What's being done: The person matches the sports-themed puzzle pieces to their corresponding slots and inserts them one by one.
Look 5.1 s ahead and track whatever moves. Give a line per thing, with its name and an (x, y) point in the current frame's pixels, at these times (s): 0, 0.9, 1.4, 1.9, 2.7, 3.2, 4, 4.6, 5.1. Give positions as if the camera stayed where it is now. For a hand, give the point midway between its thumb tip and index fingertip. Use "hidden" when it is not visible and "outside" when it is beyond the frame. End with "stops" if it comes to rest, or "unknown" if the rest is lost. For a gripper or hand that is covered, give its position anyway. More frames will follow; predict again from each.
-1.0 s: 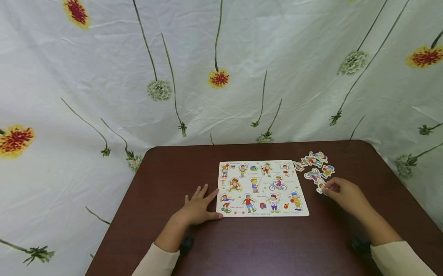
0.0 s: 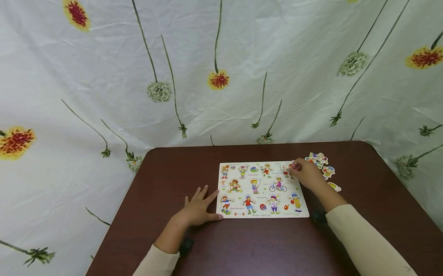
puzzle piece of blond child in purple: (334, 187) (334, 187) (334, 187) (334, 187) (334, 187) (334, 187) (331, 190) (321, 185) (300, 182)
right hand: (282, 170) (276, 170) (276, 169) (285, 161) (312, 168) (321, 184) (320, 188) (310, 185) (289, 182)

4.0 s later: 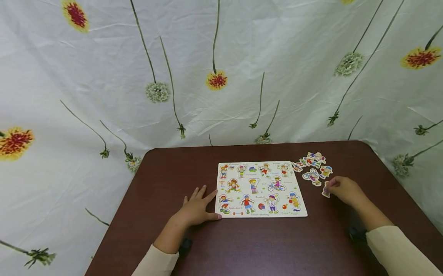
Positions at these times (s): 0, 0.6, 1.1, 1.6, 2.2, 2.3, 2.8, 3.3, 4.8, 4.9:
puzzle piece of blond child in purple: (329, 189) (319, 184) (298, 181) (274, 181) (256, 183) stops
right hand: (318, 188) (307, 185) (287, 182) (264, 181) (246, 183) (245, 183) (244, 187) (245, 184) (290, 167) (294, 167)

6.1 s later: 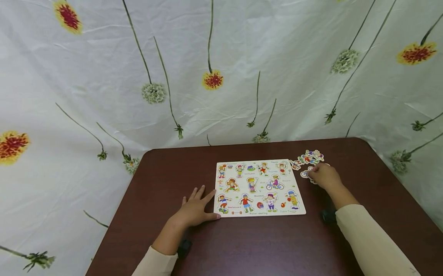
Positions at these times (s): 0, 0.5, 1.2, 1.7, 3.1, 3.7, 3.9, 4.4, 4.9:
cyclist puzzle piece: (310, 175) (309, 172) (292, 177) (277, 182) stops
right hand: (302, 174) (300, 173) (284, 176) (269, 179) (264, 181) (265, 182) (264, 182) (274, 172) (294, 164)

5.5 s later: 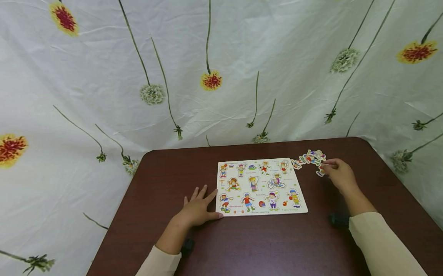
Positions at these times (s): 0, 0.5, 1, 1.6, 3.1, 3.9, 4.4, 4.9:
puzzle piece of child in yellow with blue cap: (323, 169) (322, 170) (321, 172) (312, 178) (296, 196) stops
right hand: (314, 163) (315, 168) (314, 172) (303, 177) (285, 197) (290, 169) (290, 160) (287, 165)

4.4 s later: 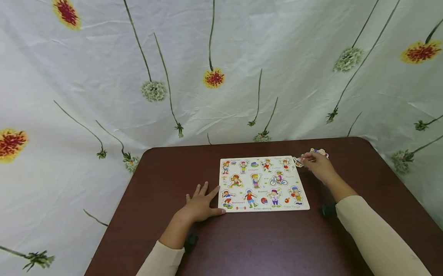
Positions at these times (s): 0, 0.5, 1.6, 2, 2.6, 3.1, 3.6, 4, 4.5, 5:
skateboarder puzzle piece: (300, 161) (299, 162) (298, 162) (287, 167) (264, 176) (240, 187) (228, 196) stops
right hand: (292, 159) (288, 163) (288, 161) (279, 164) (253, 174) (231, 184) (220, 192) (217, 196) (217, 196) (220, 185)

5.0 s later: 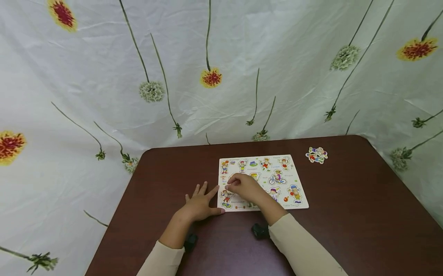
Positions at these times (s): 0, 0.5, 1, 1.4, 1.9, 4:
puzzle piece of child in red shirt and blue shorts: (315, 158) (315, 158) (315, 158) (315, 158) (315, 158) (287, 170)
right hand: (219, 185) (244, 166) (275, 154) (295, 150) (301, 155) (278, 170)

